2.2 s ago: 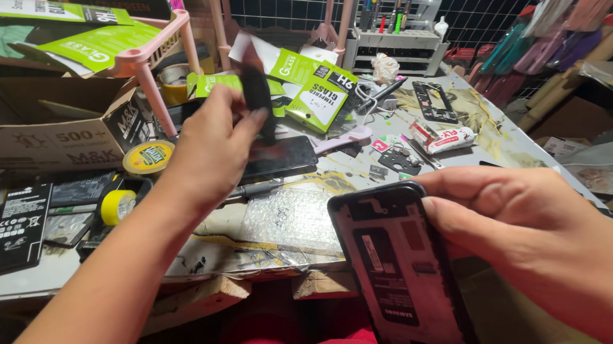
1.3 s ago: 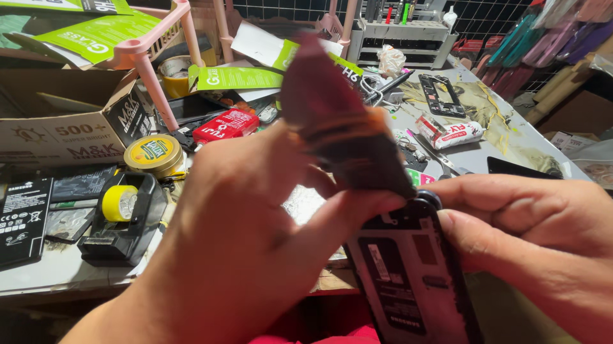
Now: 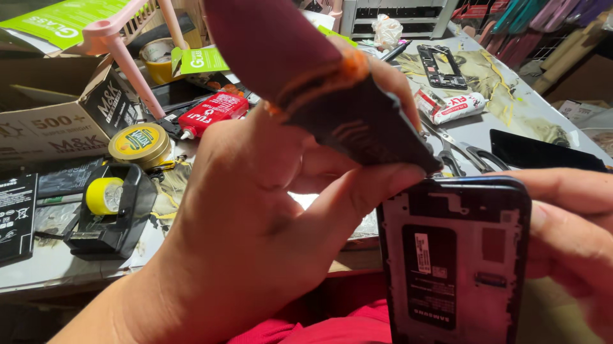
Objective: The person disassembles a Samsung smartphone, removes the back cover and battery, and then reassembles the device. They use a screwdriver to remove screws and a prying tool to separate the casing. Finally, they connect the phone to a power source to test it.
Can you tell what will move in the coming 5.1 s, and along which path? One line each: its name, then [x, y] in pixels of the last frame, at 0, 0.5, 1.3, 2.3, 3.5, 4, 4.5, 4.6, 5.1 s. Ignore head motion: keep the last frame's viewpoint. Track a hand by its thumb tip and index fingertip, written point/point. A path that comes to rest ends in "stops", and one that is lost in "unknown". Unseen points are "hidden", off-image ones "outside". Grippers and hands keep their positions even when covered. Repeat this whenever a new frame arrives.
Samsung phone body with blue circuit board: [450, 263] [512, 206] [457, 262] [421, 211] [385, 203] [336, 152] [398, 145] [392, 167] [379, 218]
blue phone back cover: hidden hidden hidden hidden [377, 156] [349, 107] [389, 136] [385, 163] [367, 216]
black and orange prying tool: [345, 110] [461, 232] [391, 145] [377, 192] [370, 228] [298, 209] [247, 195] [262, 131] [341, 128]
left hand: [394, 184]/[385, 93] [384, 201]/[443, 172] [408, 178]/[410, 115] [453, 240]/[437, 232] [356, 164]/[387, 179] [290, 99]/[371, 79] [282, 194]/[288, 231] [286, 158]/[299, 192] [390, 194]/[379, 191]
right hand: [524, 205]/[487, 187] [524, 205]/[491, 188] [518, 198]/[486, 187] [489, 169]/[457, 142] [427, 188]/[422, 172] [455, 88]/[421, 92] [431, 96]/[402, 95] [419, 118]/[394, 116] [394, 171]/[402, 151]

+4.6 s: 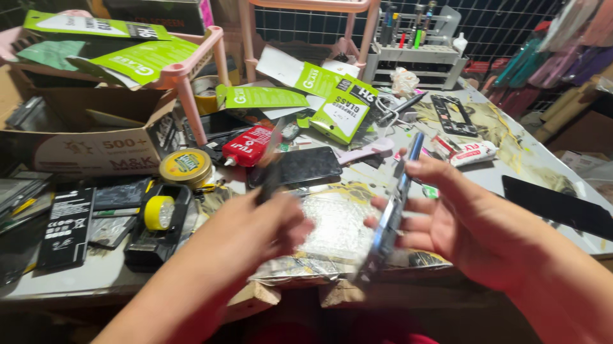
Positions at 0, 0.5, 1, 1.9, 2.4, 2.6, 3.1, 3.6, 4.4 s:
Samsung phone body with blue circuit board: [391, 210] [382, 260] [385, 241] [437, 269] [435, 257] [427, 260] [417, 245] [413, 276] [391, 258]
blue phone back cover: [387, 208] [373, 258] [371, 229] [297, 224] [266, 219] stops
black and orange prying tool: [270, 177] [345, 177] [368, 178] [249, 149] [303, 120] [340, 108] [372, 98] [325, 184] [286, 215]
black Samsung battery: hidden hidden hidden [448, 253] [452, 252] [441, 258] [427, 247] [424, 266] [403, 257]
left hand: [292, 201]/[304, 234] [393, 237]/[382, 234] [379, 262]/[371, 238] [284, 186]/[276, 193] [326, 175]/[317, 175] [411, 157]/[384, 166] [407, 170]/[379, 150] [377, 231]/[373, 225] [339, 257]/[333, 250]
right hand: [412, 167]/[390, 164] [393, 214]/[398, 195] [380, 299]/[390, 203] [468, 210]/[381, 219] [450, 195]/[379, 208] [441, 204]/[378, 218] [453, 191]/[433, 170] [423, 202]/[403, 213] [454, 221]/[439, 224]

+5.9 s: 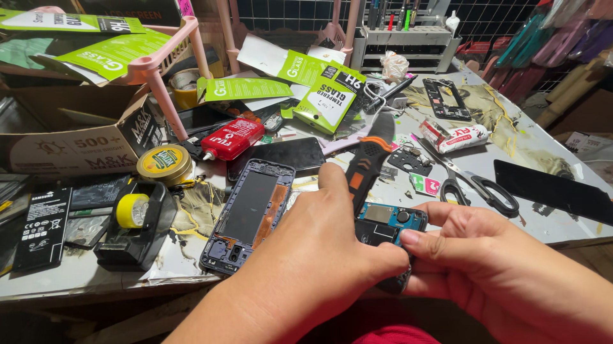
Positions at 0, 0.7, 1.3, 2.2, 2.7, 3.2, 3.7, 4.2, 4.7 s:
Samsung phone body with blue circuit board: [386, 234] [385, 230] [381, 208] [381, 171] [398, 165] [491, 164] [473, 161] [418, 154] [437, 172]
black and orange prying tool: [366, 170] [380, 172] [281, 120] hidden [307, 181] [450, 241] [408, 220] [382, 230] [363, 216]
black Samsung battery: [375, 234] [372, 240] [374, 203] [374, 167] [388, 173] [476, 178] [453, 195] [436, 208] [432, 192]
left hand: [396, 255]/[330, 197] [399, 256]/[342, 202] [277, 85]/[294, 130] [342, 139]/[295, 91] [342, 183]/[352, 194] [398, 247]/[430, 201] [435, 236]/[415, 216] [418, 239]/[406, 230] [393, 236]/[361, 196]
right hand: [410, 232]/[397, 224] [411, 246]/[408, 215] [423, 240]/[392, 214] [393, 157]/[373, 161] [394, 143]/[374, 162] [497, 139]/[428, 143] [504, 127]/[425, 178] [425, 147]/[401, 189] [458, 140]/[432, 175]

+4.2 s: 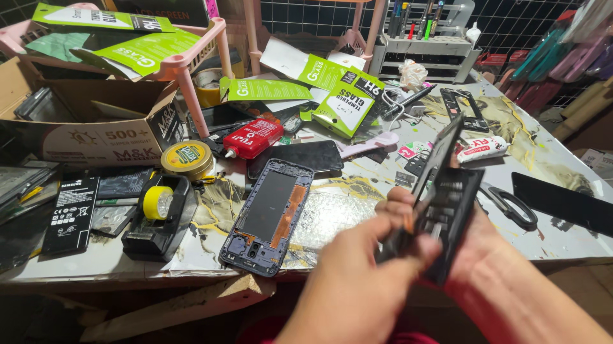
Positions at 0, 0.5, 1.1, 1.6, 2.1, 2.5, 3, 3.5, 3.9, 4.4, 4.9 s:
Samsung phone body with blue circuit board: [433, 167] [451, 186] [415, 112] [450, 60] [188, 115] [138, 135] [229, 159] [379, 165] [418, 181] [399, 187] [377, 231]
black and orange prying tool: [397, 239] [382, 223] [336, 194] [314, 217] stops
black Samsung battery: [450, 222] [445, 207] [362, 157] stops
black Samsung battery: [72, 214] [72, 214] [72, 214] [72, 214] [72, 214] [72, 214] [80, 110] [330, 150] [393, 169] [382, 168] [369, 220]
left hand: [431, 252]/[418, 242] [406, 247]/[375, 206] [325, 220]/[317, 179] [318, 197]/[306, 159] [152, 205]/[149, 165] [146, 194]/[108, 170] [54, 117]/[123, 113] [331, 196]/[331, 144] [400, 210]/[383, 156] [380, 207]/[370, 174] [342, 237]/[341, 220]
right hand: [439, 161]/[414, 201] [473, 156]/[446, 189] [446, 94]/[411, 107] [440, 88]/[435, 96] [215, 123]/[192, 128] [176, 115]/[148, 118] [258, 114]/[220, 129] [405, 144]/[376, 123] [447, 168]/[422, 151] [430, 174]/[405, 163] [398, 246]/[379, 195]

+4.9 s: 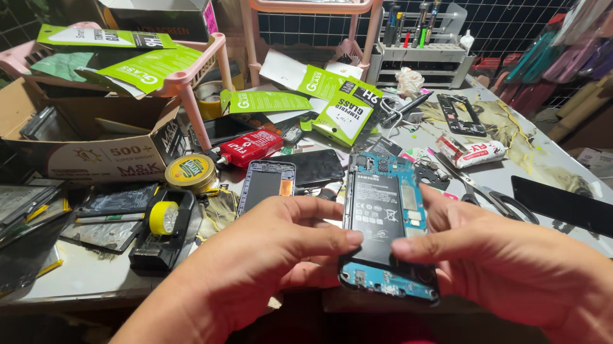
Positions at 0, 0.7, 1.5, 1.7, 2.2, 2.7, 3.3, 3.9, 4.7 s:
Samsung phone body with blue circuit board: [385, 227] [364, 253] [379, 245] [377, 233] hidden hidden hidden hidden hidden
blue phone back cover: [266, 191] [266, 191] [262, 173] [314, 142] [375, 218] [379, 199] [360, 255] [367, 197] [381, 224]
black Samsung battery: [376, 218] [356, 250] [373, 242] [367, 229] hidden hidden hidden hidden hidden
left hand: [352, 235]/[348, 220] [350, 283]/[336, 257] [251, 155]/[247, 152] [290, 168]/[291, 151] [316, 245]/[349, 214] [392, 254]/[334, 180] [343, 184]/[349, 186] [387, 211]/[369, 171] [410, 288]/[351, 202]
right hand: [407, 240]/[384, 193] [371, 282]/[356, 228] [380, 250]/[356, 214] [376, 235]/[361, 203] [408, 194]/[374, 207] [383, 206]/[385, 186] [411, 190]/[393, 177] [412, 232]/[400, 223] [427, 165]/[371, 192]

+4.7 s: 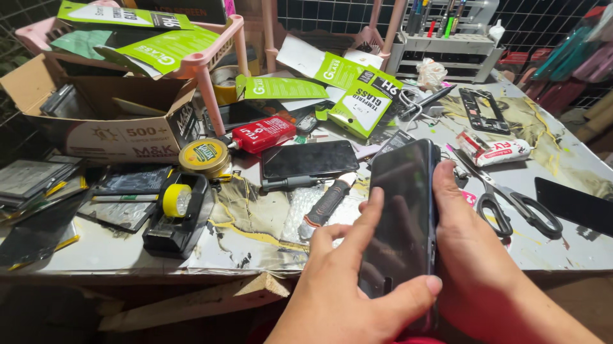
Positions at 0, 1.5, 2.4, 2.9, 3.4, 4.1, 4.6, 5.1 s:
blue phone back cover: [400, 229] [412, 252] [427, 230] [441, 207] [422, 221] [423, 219] [420, 230] [390, 182]
left hand: [426, 296]/[365, 204] [368, 200]/[358, 176] [420, 213]/[401, 199] [425, 243]/[411, 200] [421, 244]/[398, 224] [428, 245]/[394, 234] [402, 245]/[380, 235] [418, 165]/[341, 106]
right hand: [446, 169]/[386, 194] [454, 188]/[396, 197] [532, 188]/[475, 193] [504, 176]/[451, 186] [480, 198]/[444, 190] [467, 196]/[438, 199] [478, 189]/[417, 190] [429, 189]/[371, 220]

